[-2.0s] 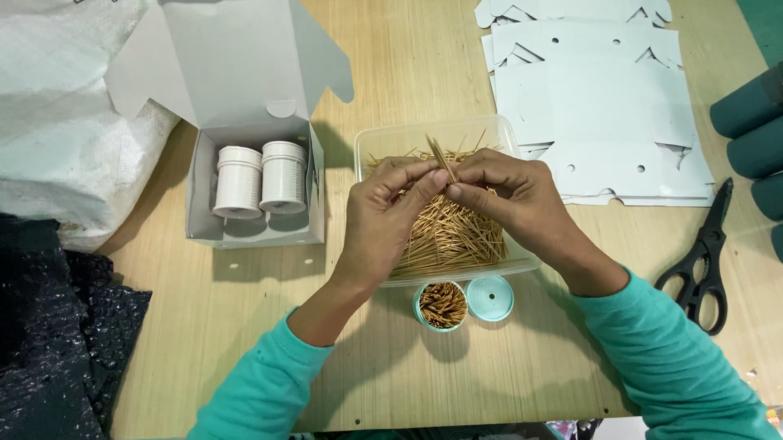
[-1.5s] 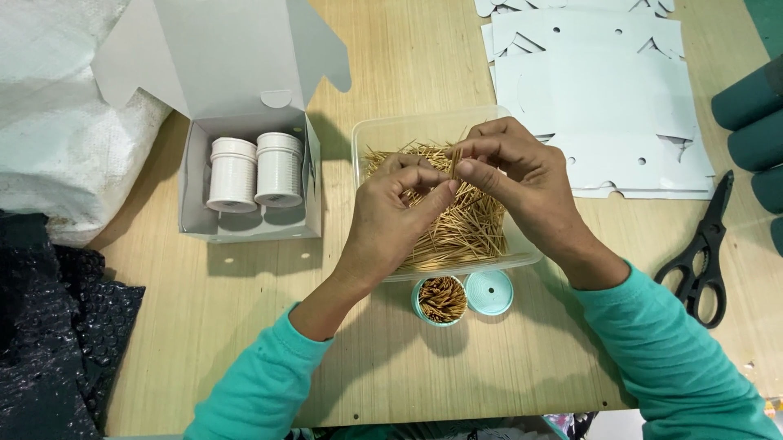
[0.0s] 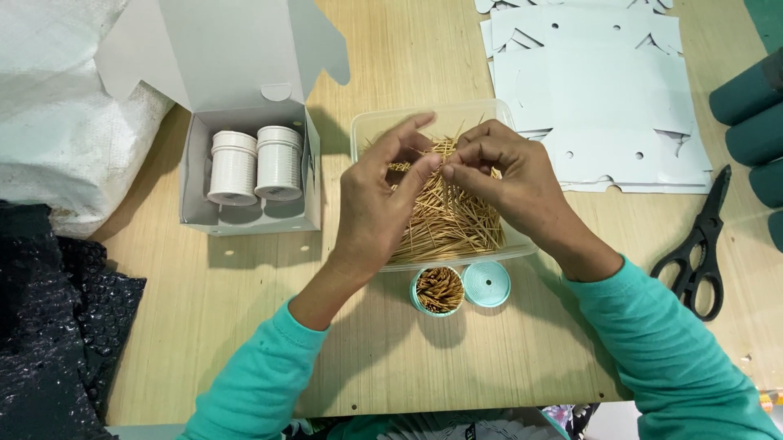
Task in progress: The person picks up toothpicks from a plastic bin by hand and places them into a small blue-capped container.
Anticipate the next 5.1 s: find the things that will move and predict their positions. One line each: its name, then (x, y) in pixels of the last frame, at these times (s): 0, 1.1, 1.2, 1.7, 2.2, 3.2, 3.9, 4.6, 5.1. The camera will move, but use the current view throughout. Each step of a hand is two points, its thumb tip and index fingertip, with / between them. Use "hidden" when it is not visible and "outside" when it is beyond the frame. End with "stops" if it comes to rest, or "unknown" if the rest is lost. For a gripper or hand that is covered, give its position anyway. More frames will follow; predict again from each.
small bunch of toothpicks: (443, 170) (447, 207) (445, 225) (423, 287) hidden hidden hidden hidden hidden
small bunch of toothpicks: hidden hidden hidden hidden hidden (457, 166) (462, 189) stops
left hand: (434, 155)/(431, 115) (443, 220)/(450, 212) (444, 238)/(450, 233) (405, 280)/(399, 297) (395, 234)/(405, 235) (438, 177)/(429, 200) (460, 201)/(462, 226) (458, 207)/(437, 238) (454, 203)/(458, 205)
right hand: (447, 171)/(443, 167) (446, 204)/(444, 201) (446, 222)/(445, 215) (434, 305)/(422, 294) (450, 239)/(447, 221) (463, 184)/(466, 177) (468, 177)/(470, 190) (463, 183)/(475, 196) (462, 183)/(470, 194)

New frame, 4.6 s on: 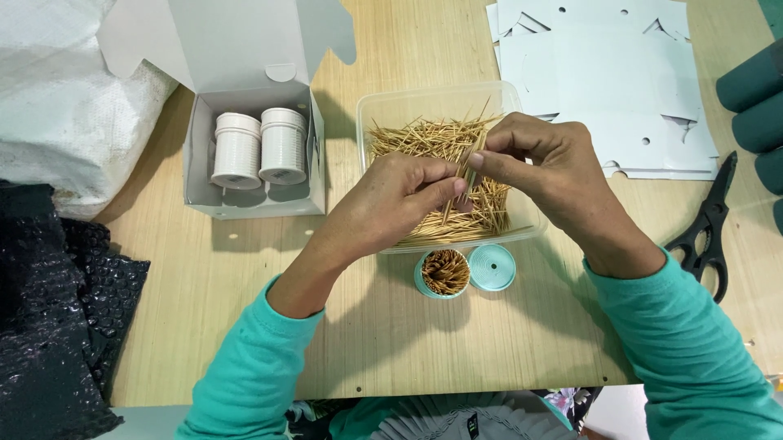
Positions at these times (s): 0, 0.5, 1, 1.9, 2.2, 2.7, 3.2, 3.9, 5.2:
small bunch of toothpicks: (469, 170) (468, 168) (472, 185) (437, 265) (439, 263) (444, 268) hidden hidden hidden
small bunch of toothpicks: hidden hidden hidden hidden hidden hidden hidden (449, 182) (452, 137)
left hand: (464, 182)/(443, 214) (460, 179)/(463, 182) (475, 208)/(475, 204) (415, 263)/(416, 266) (432, 271)/(416, 260) (446, 257)/(429, 264) (433, 205)/(412, 194) (431, 182)/(427, 183) (448, 139)/(449, 125)
right hand: (469, 159)/(481, 172) (468, 159)/(476, 170) (470, 186)/(469, 185) (449, 282)/(440, 271) (451, 269)/(443, 254) (463, 232)/(455, 214) (465, 207)/(447, 173) (462, 181)/(474, 177) (458, 163)/(450, 157)

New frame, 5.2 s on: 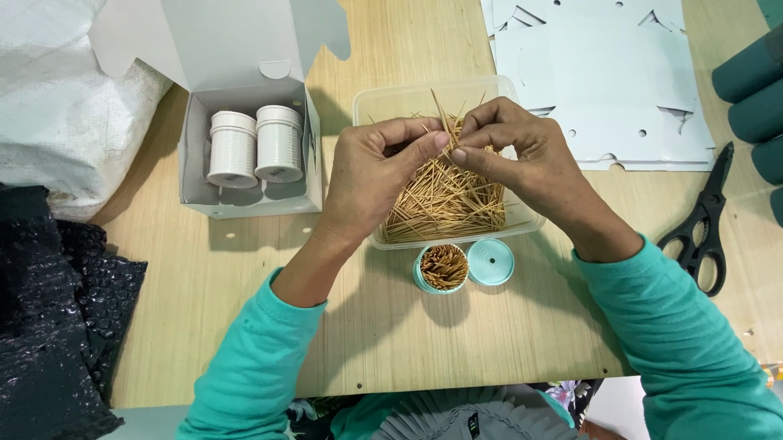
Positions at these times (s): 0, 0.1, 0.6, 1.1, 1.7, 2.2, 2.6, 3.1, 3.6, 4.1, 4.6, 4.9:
small bunch of toothpicks: (448, 132) (447, 132) (449, 128) (448, 128) (443, 127) (471, 182) (448, 268) (437, 265) hidden hidden hidden hidden
left hand: (444, 134)/(445, 120) (442, 134)/(443, 118) (457, 133)/(451, 104) (454, 135)/(456, 125) (448, 140)/(453, 142) (468, 195)/(467, 201) (440, 268)/(433, 274) (421, 265)/(400, 269) (341, 284)/(319, 291) (316, 301)/(322, 306) (454, 260)/(453, 257) (447, 268)/(445, 262)
right hand: (454, 158)/(446, 152) (454, 161)/(446, 152) (454, 165)/(446, 158) (447, 172)/(441, 165) (444, 166)/(467, 110) (480, 175)/(475, 154) (462, 272)/(458, 253) (444, 279)/(443, 256) (432, 271)/(436, 258) (461, 215)/(456, 199) (464, 226)/(457, 226) (456, 270)/(453, 255)

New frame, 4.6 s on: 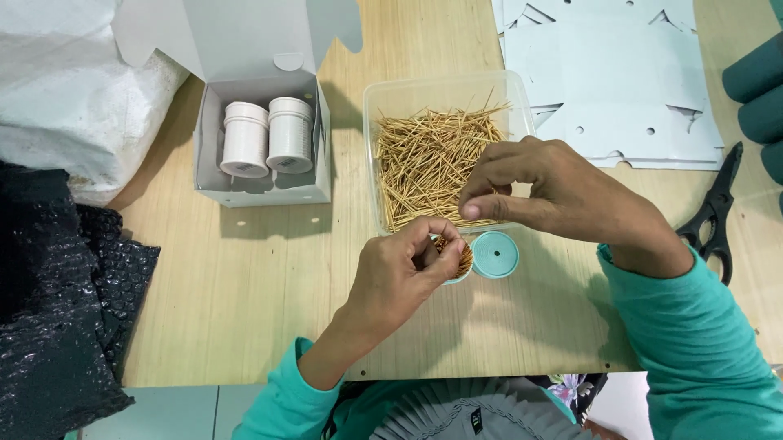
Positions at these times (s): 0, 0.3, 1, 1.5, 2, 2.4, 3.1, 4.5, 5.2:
small bunch of toothpicks: hidden hidden hidden (462, 164) (470, 127) (467, 138) (460, 135) (435, 256) hidden
left hand: (458, 249)/(457, 246) (451, 256)/(449, 251) (430, 189)/(433, 187) (443, 122)/(456, 108) (449, 154)/(454, 142) (468, 161)/(461, 162) (468, 160)/(462, 163) (424, 258)/(434, 254) (419, 221)/(423, 220)
right hand: (468, 214)/(461, 214) (460, 258)/(457, 244) (466, 205)/(478, 185) (465, 167)/(468, 167) (471, 126)/(466, 126) (465, 137)/(456, 127) (468, 140)/(462, 126) (441, 264)/(440, 256) (467, 217)/(468, 202)

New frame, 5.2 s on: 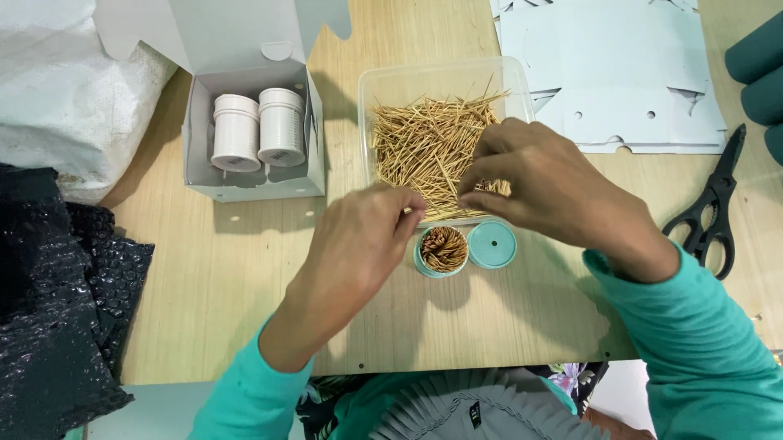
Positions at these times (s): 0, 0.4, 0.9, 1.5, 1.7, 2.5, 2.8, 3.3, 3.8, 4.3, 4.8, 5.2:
small bunch of toothpicks: hidden hidden (447, 165) (445, 135) (457, 133) (460, 135) (458, 135) (463, 193) (435, 254) hidden hidden hidden
left hand: (414, 213)/(418, 212) (413, 182)/(416, 184) (397, 173)/(400, 183) (432, 153)/(438, 153) (449, 159)/(451, 159) (460, 155)/(461, 154) (456, 153)/(451, 168) (462, 209)/(464, 211) (428, 258)/(428, 254) (389, 194)/(395, 201) (412, 173)/(416, 180) (428, 165)/(431, 168)
right hand: (464, 208)/(465, 193) (453, 205)/(460, 164) (460, 169)/(464, 156) (456, 145)/(451, 124) (455, 142)/(456, 137) (454, 142)/(455, 138) (470, 135)/(453, 86) (477, 190)/(463, 177) (442, 264)/(441, 255) (456, 170)/(459, 157) (456, 159)/(455, 159) (470, 120)/(461, 111)

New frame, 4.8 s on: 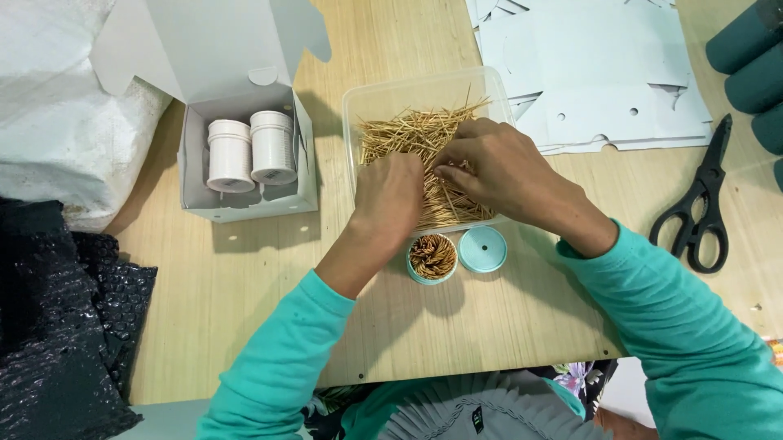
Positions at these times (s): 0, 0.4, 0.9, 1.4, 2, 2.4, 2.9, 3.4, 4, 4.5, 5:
small bunch of toothpicks: hidden (429, 154) (433, 163) (439, 158) (446, 174) (435, 182) (435, 171) (444, 155) (437, 150) (426, 140) (422, 148)
left hand: (402, 183)/(406, 190) (411, 176)/(415, 179) (427, 181)/(424, 176) (438, 175)/(438, 163) (443, 186)/(443, 161) (423, 172)/(433, 142) (434, 155)/(444, 142) (413, 183)/(409, 189) (425, 162)/(427, 156) (432, 154)/(430, 156) (425, 166)/(427, 166)
right hand: (441, 169)/(440, 169) (447, 131)/(438, 124) (437, 148)/(434, 149) (435, 149)/(437, 150) (453, 163)/(454, 161) (438, 184)/(430, 185) (437, 174)/(431, 172) (446, 154)/(444, 156) (447, 142)/(445, 140) (443, 140)/(432, 126) (439, 152)/(434, 148)

